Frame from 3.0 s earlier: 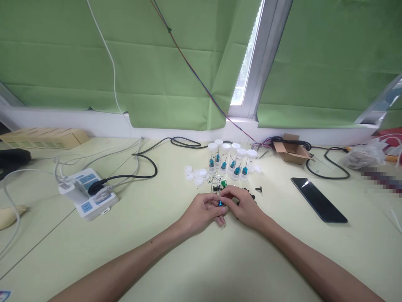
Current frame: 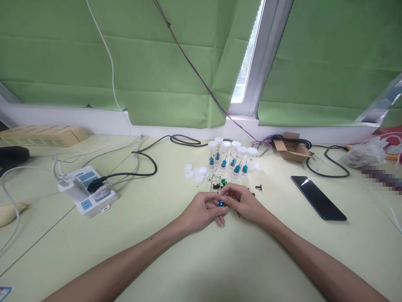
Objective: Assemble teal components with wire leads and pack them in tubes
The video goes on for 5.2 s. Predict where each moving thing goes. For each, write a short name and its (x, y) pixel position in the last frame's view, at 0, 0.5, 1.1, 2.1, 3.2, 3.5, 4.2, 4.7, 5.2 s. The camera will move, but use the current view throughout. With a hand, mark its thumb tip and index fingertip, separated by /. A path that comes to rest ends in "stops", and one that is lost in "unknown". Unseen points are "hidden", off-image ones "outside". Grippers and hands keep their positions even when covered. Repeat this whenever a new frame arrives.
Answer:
left hand: (229, 208)/(229, 206) (230, 209)/(228, 210) (229, 208)/(229, 207) (223, 191)/(222, 202) stops
right hand: (220, 197)/(220, 199) (221, 200)/(220, 201) (221, 198)/(220, 200) (237, 178)/(234, 183) (239, 184)/(234, 183) (236, 186)/(233, 184) (237, 186)/(235, 187) (237, 185)/(235, 187) (240, 181)/(238, 184)

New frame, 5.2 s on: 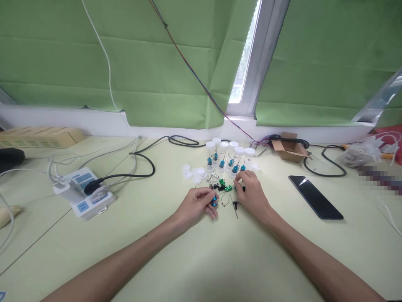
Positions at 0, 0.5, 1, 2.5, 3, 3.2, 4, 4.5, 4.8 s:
thin silver metal pin: hidden hidden (222, 188) (217, 191) (216, 193) (215, 196) hidden hidden hidden
right hand: (238, 181)/(236, 185) (235, 181)/(233, 183) (227, 187)/(227, 190) (223, 191)/(223, 194) (222, 195)/(222, 198) (219, 200)/(221, 205) (214, 208)/(218, 213) stops

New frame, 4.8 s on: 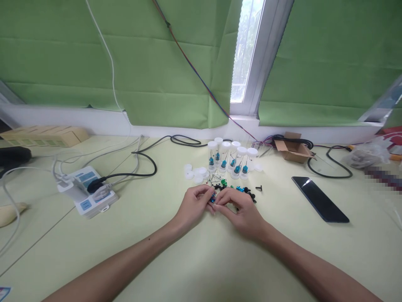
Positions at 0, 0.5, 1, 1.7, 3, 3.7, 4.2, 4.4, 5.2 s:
left hand: (217, 189)/(216, 199) (217, 188)/(217, 198) (218, 188)/(217, 199) (218, 188)/(216, 200) (217, 197)/(220, 196) (216, 195)/(220, 192) stops
right hand: (218, 207)/(221, 213) (219, 204)/(222, 209) (220, 204)/(222, 210) (221, 206)/(219, 213) (223, 198)/(223, 202) (222, 203)/(221, 209) (222, 207)/(220, 212) stops

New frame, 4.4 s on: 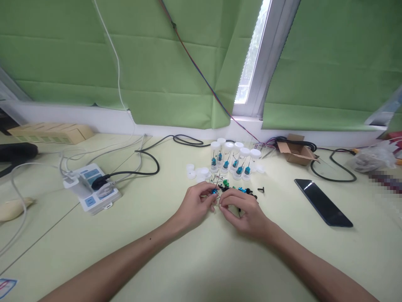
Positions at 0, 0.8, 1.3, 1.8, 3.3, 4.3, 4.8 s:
right hand: (225, 206)/(223, 213) (226, 209)/(223, 214) (225, 209)/(221, 215) (225, 208)/(222, 213) (226, 200)/(221, 201) (228, 198)/(227, 199) (229, 193)/(229, 197)

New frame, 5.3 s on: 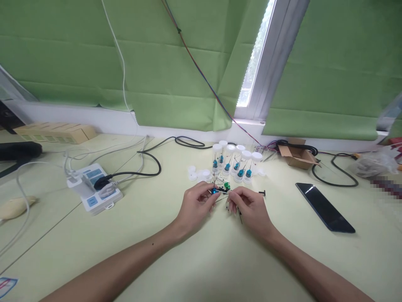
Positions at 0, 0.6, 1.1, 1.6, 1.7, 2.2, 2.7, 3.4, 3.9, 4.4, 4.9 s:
teal component with wire leads: (215, 191) (214, 193) (214, 194) (216, 197) (216, 197) (215, 195) (213, 192) (215, 196) stops
left hand: (219, 193)/(220, 190) (220, 195)/(221, 193) (220, 196)/(222, 192) (223, 200)/(225, 194) (223, 200)/(224, 195) (223, 198)/(221, 196) (222, 194)/(217, 194) (223, 197)/(220, 194) (225, 201)/(223, 199) stops
right hand: (230, 192)/(231, 204) (230, 189)/(232, 204) (229, 189)/(234, 205) (230, 189)/(235, 204) (231, 188)/(235, 204) (234, 186)/(232, 193) (232, 190)/(228, 187) (234, 188)/(231, 194) (235, 186)/(232, 195) (234, 188)/(233, 189) (234, 188)/(237, 194)

